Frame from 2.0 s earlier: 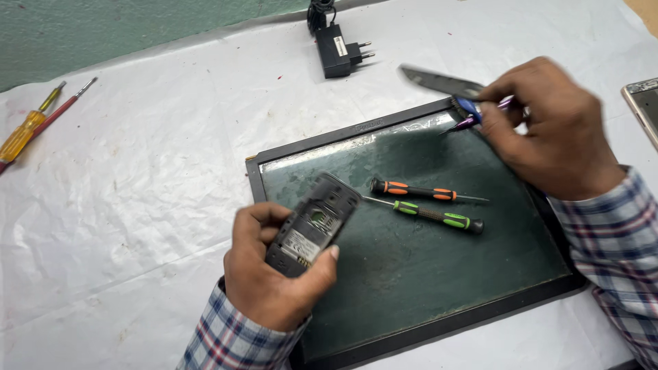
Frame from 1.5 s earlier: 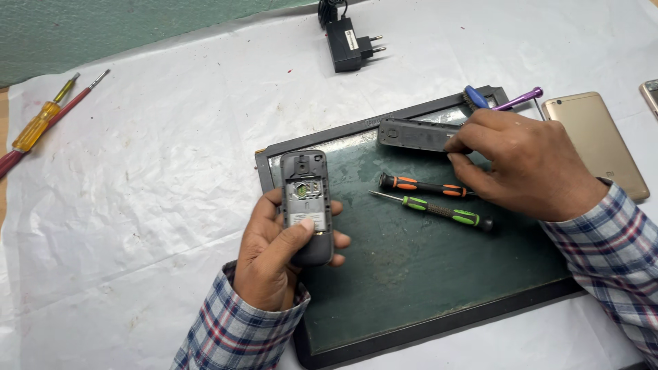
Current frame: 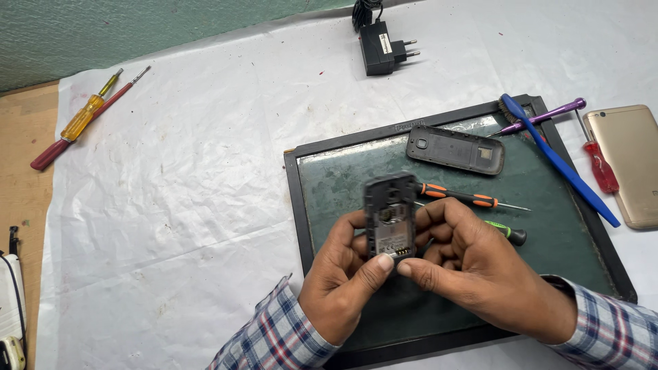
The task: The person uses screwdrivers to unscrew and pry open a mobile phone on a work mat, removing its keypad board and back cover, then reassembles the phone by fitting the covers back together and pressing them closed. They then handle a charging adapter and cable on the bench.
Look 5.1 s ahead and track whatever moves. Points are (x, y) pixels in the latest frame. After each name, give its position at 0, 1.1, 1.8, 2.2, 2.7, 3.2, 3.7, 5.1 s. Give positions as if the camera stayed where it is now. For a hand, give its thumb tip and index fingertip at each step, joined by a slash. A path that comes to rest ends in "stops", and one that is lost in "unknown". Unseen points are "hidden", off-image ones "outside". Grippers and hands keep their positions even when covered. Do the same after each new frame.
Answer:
Nokia keypad phone body: (391, 219) (386, 241) (369, 246) (380, 248) (361, 245) (384, 243) (378, 236) (371, 232)
black phone back cover: (454, 150) (454, 150) (454, 150) (449, 149) (452, 160) (389, 227) (383, 228) (372, 229)
left hand: (388, 257)/(387, 216) (359, 222)/(365, 208) (346, 233)/(352, 218) (349, 247)/(365, 237) (326, 215)/(363, 190) (368, 245)/(368, 199) (369, 247)/(363, 192) (346, 235)/(323, 181)
right hand: (406, 268)/(404, 234) (411, 268)/(418, 265) (471, 179)/(475, 161) (474, 177)/(476, 151) (498, 157)/(482, 134) (417, 270)/(410, 216) (407, 279)/(400, 223) (415, 273)/(395, 219)

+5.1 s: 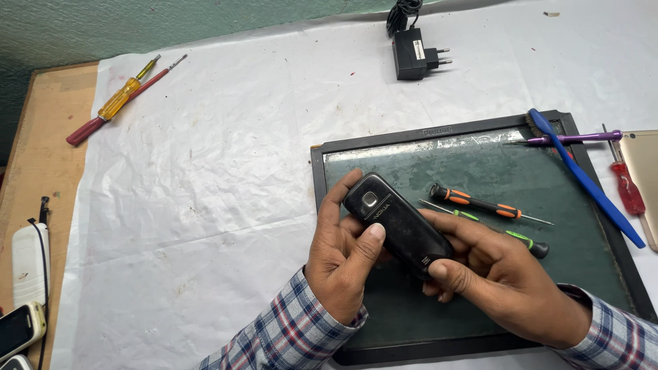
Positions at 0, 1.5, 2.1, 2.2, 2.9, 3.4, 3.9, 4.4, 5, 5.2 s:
Nokia keypad phone body: (398, 228) (399, 239) (403, 252) (402, 251) (400, 238) (403, 236) (412, 240) (413, 248) stops
black phone back cover: (399, 225) (400, 236) (403, 252) (402, 251) (401, 240) (404, 236) (412, 240) (413, 247) stops
left hand: (375, 228)/(354, 174) (392, 241)/(361, 189) (388, 222)/(374, 221) (386, 217)/(372, 219) (380, 217)/(372, 208) (396, 222)/(376, 186) (405, 230)/(384, 191) (397, 248)/(386, 195) (371, 222)/(369, 205) (373, 224)/(367, 204)
right hand: (440, 271)/(420, 219) (435, 275)/(421, 247) (436, 289)/(410, 243) (436, 285)/(413, 248) (454, 245)/(424, 236) (443, 267)/(418, 239) (459, 254)/(420, 247) (454, 260)/(420, 247) (453, 296)/(424, 226) (457, 283)/(423, 224)

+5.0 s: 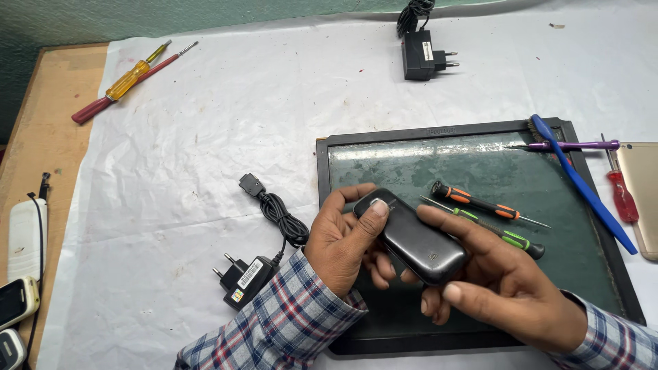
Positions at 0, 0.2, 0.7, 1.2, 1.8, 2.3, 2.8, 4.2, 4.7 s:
Nokia keypad phone body: (410, 237) (411, 236) (413, 245) (419, 243) (405, 242) (408, 245) (414, 227) (489, 117) (486, 120)
black phone back cover: (411, 235) (413, 234) (414, 242) (416, 237) (397, 235) (400, 230) (407, 234) (489, 135) hidden
black charger with bundled cable and wide connector: (262, 259) (262, 259) (262, 259) (262, 259) (262, 259) (262, 259) (262, 259) (262, 259) (294, 240)
left hand: (377, 207)/(373, 194) (378, 210)/(372, 192) (394, 223)/(384, 177) (378, 203)/(397, 194) (419, 231)/(371, 194) (400, 189)/(370, 196) (378, 198)/(383, 188) (280, 188)/(250, 178) (307, 226)/(248, 210)
right hand: (456, 284)/(429, 216) (461, 270)/(428, 214) (447, 263)/(418, 250) (440, 262)/(429, 259) (432, 288)/(407, 248) (427, 279)/(424, 271) (446, 262)/(432, 249) (502, 144)/(519, 129) (517, 159)/(531, 145)

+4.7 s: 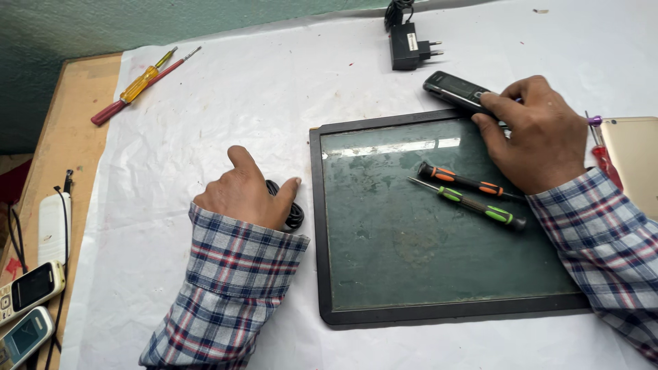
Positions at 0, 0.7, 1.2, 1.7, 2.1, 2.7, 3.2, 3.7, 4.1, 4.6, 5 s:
black charger with bundled cable and wide connector: (288, 211) (305, 234) (302, 227) (295, 203) (293, 198) (296, 199) (296, 199) (287, 203) (285, 204) (286, 205) (281, 203)
orange and black screwdriver: (470, 182) (470, 182) (470, 182) (459, 182) (481, 149) (456, 154) stops
short red-handled screwdriver: (602, 159) (602, 159) (602, 159) (602, 159) (602, 159) (602, 159) (602, 159) (596, 160) (614, 146) (549, 142) (453, 197)
left hand: (291, 186)/(239, 172) (376, 255)/(364, 219) (401, 228)/(384, 216) (393, 203)/(383, 189) (388, 198)/(378, 183) (390, 199)/(380, 184) (390, 199)/(380, 184) (384, 202)/(370, 186) (377, 206)/(367, 192) (378, 204)/(369, 194) (371, 201)/(361, 192)
right hand: (477, 117)/(488, 103) (494, 175)/(507, 161) (476, 179)/(484, 164) (454, 175)/(457, 160) (480, 141)/(476, 136) (455, 146)/(456, 133) (591, 121)/(610, 121) (580, 157)/(609, 158) (578, 154)/(602, 156) (514, 140)/(523, 127) (428, 192)/(434, 171)

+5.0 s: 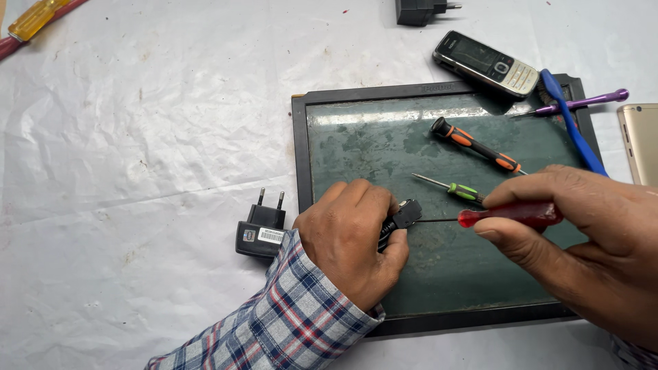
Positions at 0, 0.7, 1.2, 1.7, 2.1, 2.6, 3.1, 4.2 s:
short red-handled screwdriver: (488, 217) (469, 213) (460, 220) (457, 216) (452, 220) (437, 224) (443, 217) (440, 224)
right hand: (488, 234)/(492, 200) (468, 228)/(478, 199) (458, 239)/(471, 214) (449, 230)/(479, 206) (455, 243)/(472, 217) (452, 250)/(442, 221) (444, 233)/(464, 218) (456, 250)/(445, 219)

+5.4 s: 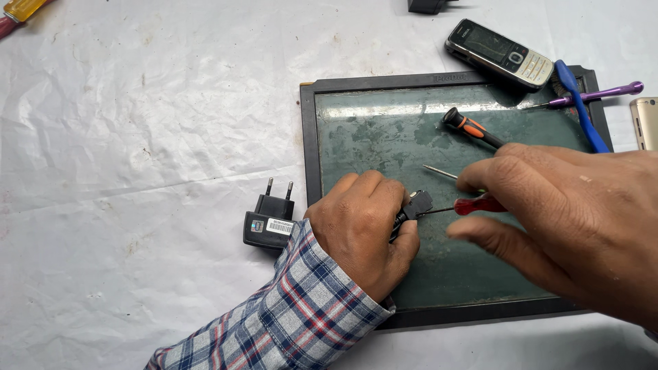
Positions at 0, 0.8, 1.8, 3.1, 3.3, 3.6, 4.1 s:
short red-handled screwdriver: (471, 206) (474, 198) (469, 206) hidden hidden hidden (466, 187)
left hand: (410, 225)/(398, 212) (409, 224)/(396, 213) (409, 223)/(396, 213) (403, 227)/(392, 215) (402, 230)/(390, 218) stops
right hand: (462, 235)/(466, 186) (466, 221)/(471, 172) (481, 224)/(465, 179) (427, 227)/(423, 206) (431, 179)/(444, 167) (393, 117)/(403, 100) (524, 160)/(527, 140)

